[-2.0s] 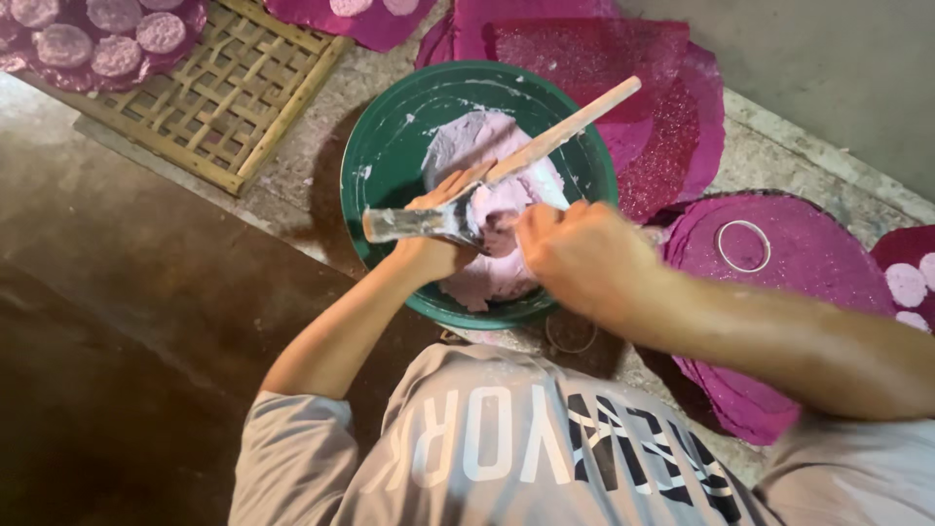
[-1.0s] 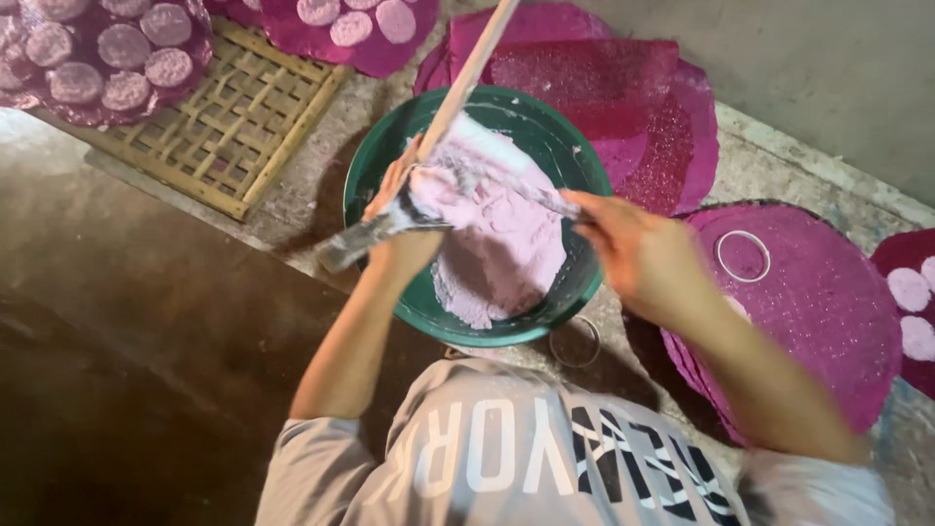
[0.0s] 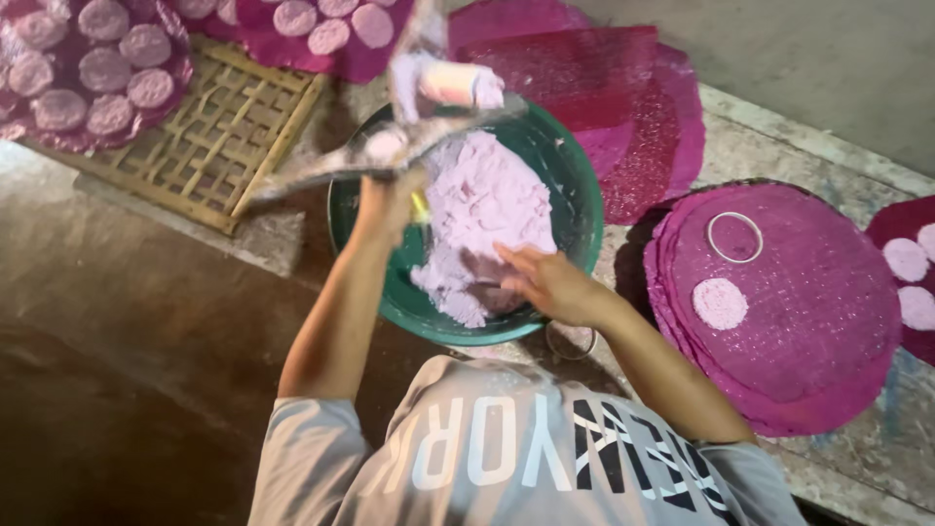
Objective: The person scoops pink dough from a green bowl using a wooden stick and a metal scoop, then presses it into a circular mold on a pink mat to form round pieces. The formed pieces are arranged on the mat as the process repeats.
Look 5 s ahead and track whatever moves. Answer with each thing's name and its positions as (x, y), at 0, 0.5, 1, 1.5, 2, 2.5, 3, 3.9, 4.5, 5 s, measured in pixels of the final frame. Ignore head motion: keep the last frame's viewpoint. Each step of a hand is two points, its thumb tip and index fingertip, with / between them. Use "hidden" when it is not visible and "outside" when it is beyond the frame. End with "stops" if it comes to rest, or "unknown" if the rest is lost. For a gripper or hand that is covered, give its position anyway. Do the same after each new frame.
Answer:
wooden press half with brass barrel: (383, 152) (585, 298) (715, 348) (927, 341) (896, 330) (813, 312) (777, 301) (749, 272) (743, 276) (745, 255)
wooden press half with white plunger: (413, 70) (788, 301) (825, 383) outside outside (895, 343) (833, 294) (786, 269) (784, 270) (792, 269)
wooden-handled dough spatula: (494, 263) (594, 274) stops
white ring mold: (735, 237) (735, 237) (735, 237) (735, 237) (737, 269) (760, 275) (744, 282) stops
stack of round pink mesh mats: (774, 307) (774, 307) (774, 307) (755, 299) (813, 281) stops
left hand: (426, 172)/(417, 145) (600, 304)/(608, 284) (746, 388)/(746, 356) (678, 253)/(637, 215) (709, 301)/(719, 292) (758, 291)/(754, 244) (732, 198)/(748, 197) (707, 171)/(719, 177) (700, 174)/(716, 179) (704, 167)/(744, 169)
right hand: (506, 280)/(495, 237) (756, 320)/(824, 270) (873, 444)/(857, 326) outside/(901, 385) (919, 426)/(888, 371) (907, 398)/(813, 363) (866, 333)/(813, 370) (818, 298)/(788, 323) (813, 299)/(789, 331) (816, 312)/(775, 313)

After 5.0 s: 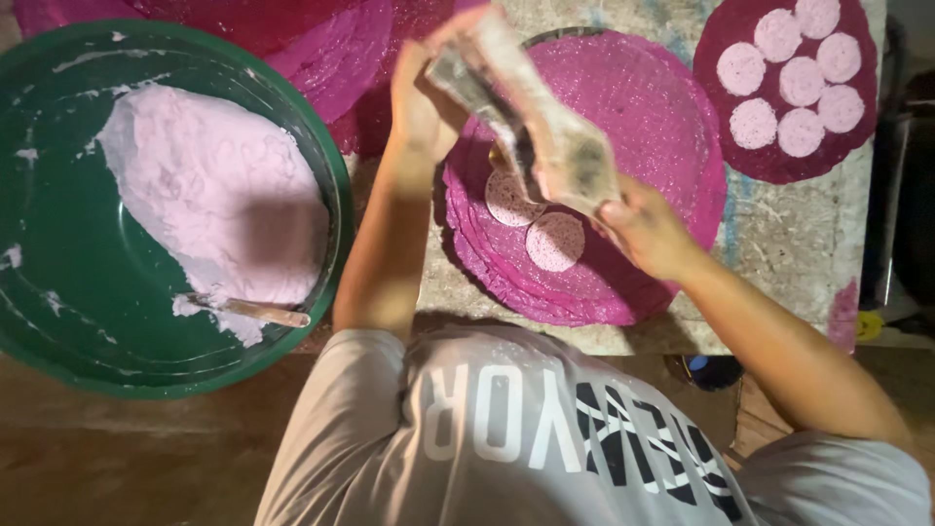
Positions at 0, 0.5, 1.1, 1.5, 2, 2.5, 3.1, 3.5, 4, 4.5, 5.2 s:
wooden press half with brass barrel: (520, 153) (700, 154) (601, 150) (527, 127) (535, 117) (544, 126) (541, 91) (569, 66) (699, 128) (776, 197) (631, 409)
wooden press half with white plunger: (574, 158) (763, 171) (649, 143) (559, 100) (565, 85) (573, 97) (572, 67) (601, 54) (731, 132) (806, 212) (684, 440)
white ring mold: (514, 194) (519, 181) (530, 134) (530, 134) (530, 134) (530, 134) (530, 134) (530, 132) (546, 135) (554, 120) (577, 95)
left hand: (428, 43)/(485, 28) (514, 219)/(520, 130) (514, 54)/(565, 29) outside/(450, 25) outside/(460, 24) (453, 14)/(474, 36) outside (488, 88)/(492, 64) (508, 142)/(522, 87) (556, 154)/(527, 67) (650, 481)/(689, 454)
right hand: (605, 207)/(583, 203) (780, 236)/(705, 184) (687, 189)/(635, 208) (592, 114)/(595, 159) (593, 106)/(607, 129) (607, 111)/(619, 154) (607, 85)/(607, 105) (630, 84)/(616, 118) (739, 188)/(681, 181) (801, 266)/(749, 220) (725, 469)/(754, 384)

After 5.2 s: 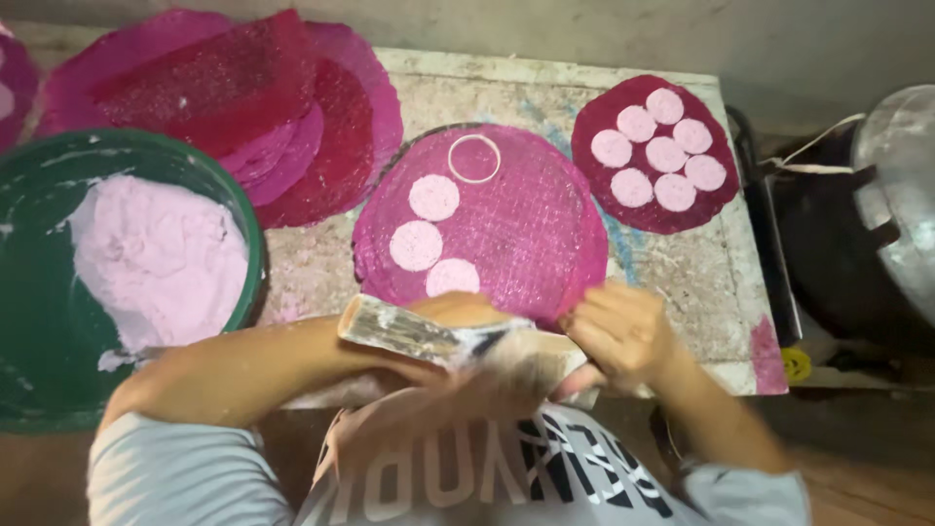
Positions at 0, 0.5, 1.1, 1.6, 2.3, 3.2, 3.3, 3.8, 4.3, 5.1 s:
wooden press half with brass barrel: (470, 346) (289, 407) outside outside outside (49, 306) (69, 291) (51, 288) outside outside
wooden press half with white plunger: (519, 373) (329, 476) outside outside outside (66, 194) (83, 188) (84, 191) (9, 187) outside
wooden-handled dough spatula: (187, 330) (187, 330) (187, 330) (204, 326) (226, 320) (101, 264) (151, 269) (123, 261) (139, 228) (168, 240)
left hand: (489, 408)/(520, 382) (269, 398)/(275, 398) (19, 297)/(14, 271) outside outside (89, 292)/(15, 224) (106, 281)/(38, 214) (103, 283)/(55, 225) (57, 292)/outside outside
right hand: (548, 390)/(571, 322) (349, 455)/(373, 436) (139, 299)/(130, 251) (143, 277)/(133, 265) (228, 325)/(209, 321) (47, 291)/(21, 284) (66, 295)/(54, 283) (50, 284)/(35, 277) (91, 253)/(58, 241) (94, 284)/(49, 251)

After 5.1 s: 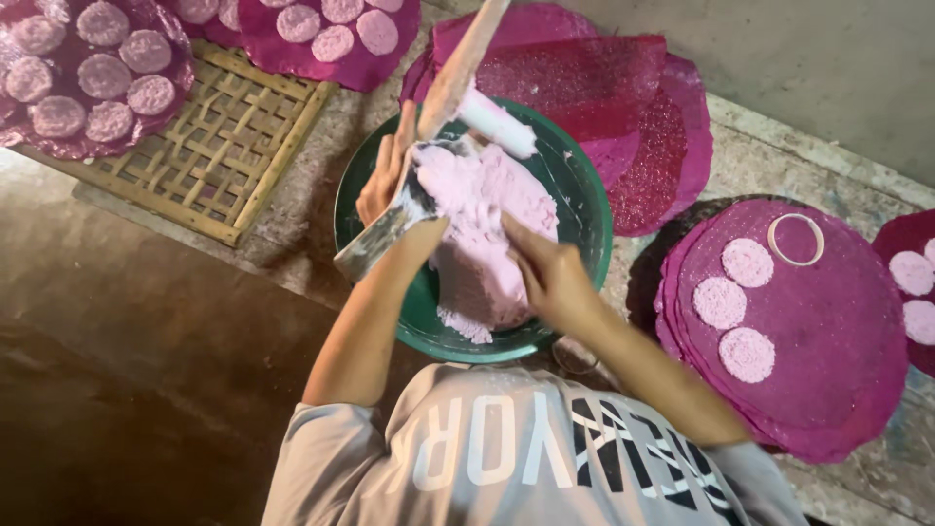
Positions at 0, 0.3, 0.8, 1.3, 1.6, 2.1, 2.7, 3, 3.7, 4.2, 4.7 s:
wooden press half with brass barrel: (424, 197) (440, 188) (368, 134) (582, 302) (700, 382) (848, 359) (934, 379) outside (872, 337) (789, 322) (737, 304)
wooden press half with white plunger: (447, 88) (423, 75) (373, 50) (778, 280) (826, 424) (922, 408) outside outside outside (845, 308) (774, 288)
wooden-handled dough spatula: (500, 224) (535, 205) (504, 247) (491, 267) stops
white ring mold: (795, 240) (795, 240) (795, 240) (795, 240) (795, 240) (795, 240) (795, 240) (732, 269) (734, 293) (753, 295) (753, 295)
stack of round pink mesh mats: (782, 327) (782, 327) (782, 327) (782, 327) (782, 327) (782, 327) (775, 309) (806, 289) stops
left hand: (444, 168)/(412, 119) (447, 175)/(416, 123) (409, 155)/(397, 135) (601, 338)/(617, 306) (703, 404)/(718, 368) (775, 307)/(813, 280) (652, 284)/(648, 270) (700, 299)/(714, 282) (749, 307)/(756, 274) (741, 228)/(769, 212) (674, 204)/(692, 210)
right hand: (514, 255)/(502, 217) (539, 227)/(532, 191) (525, 263)/(510, 224) (784, 281)/(751, 201) (787, 440)/(849, 408) (907, 484)/(822, 402) (924, 462)/(878, 392) (925, 452)/(875, 382) (909, 427)/(828, 377) (877, 344)/(818, 385) (812, 318)/(797, 374)

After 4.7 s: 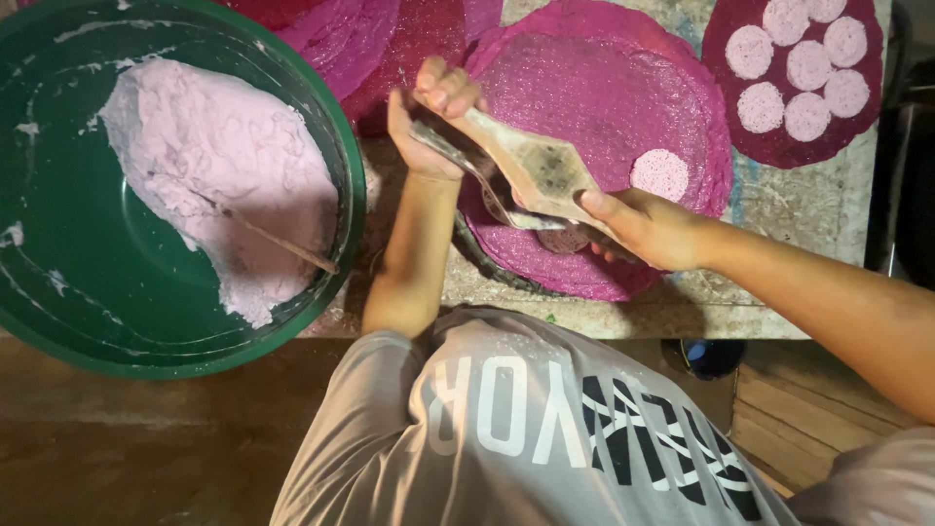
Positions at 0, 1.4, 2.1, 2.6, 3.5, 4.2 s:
wooden press half with brass barrel: (511, 202) (515, 160) (668, 149) (684, 141) (488, 128) (485, 120)
wooden press half with white plunger: (545, 168) (549, 140) (723, 171) (741, 159) (518, 99) (512, 92)
white ring mold: (507, 200) (507, 200) (515, 188) (511, 116) (498, 138) (498, 138)
left hand: (396, 93)/(422, 94) (426, 50)/(447, 52) (513, 226)/(505, 138) (514, 158)/(496, 68) (346, 1)/(400, 30) outside/(407, 21)
right hand: (591, 193)/(598, 249) (583, 169)/(579, 191) (733, 235)/(676, 179) (744, 223)/(680, 166) (553, 116)/(562, 158) (548, 113)/(553, 136)

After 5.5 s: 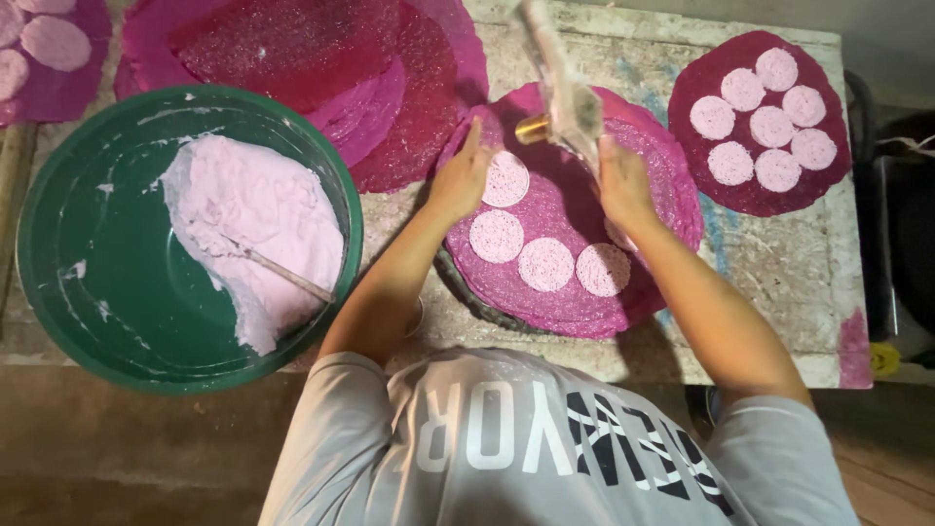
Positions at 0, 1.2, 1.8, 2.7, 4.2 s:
wooden press half with brass barrel: (558, 124) (590, 405) (381, 467) outside (88, 291)
wooden press half with white plunger: (583, 113) (640, 433) outside outside (92, 202)
wooden-handled dough spatula: (283, 273) (283, 273) (283, 273) (192, 186) (130, 251)
white ring mold: (500, 178) (555, 190) stops
left hand: (487, 143)/(475, 109) (588, 474)/(655, 411) (385, 478)/(405, 434) (16, 276)/outside (136, 297)/(54, 233)
right hand: (608, 135)/(592, 170) (678, 478)/(718, 411) outside/(569, 472) (255, 183)/(253, 177) (217, 246)/(224, 228)

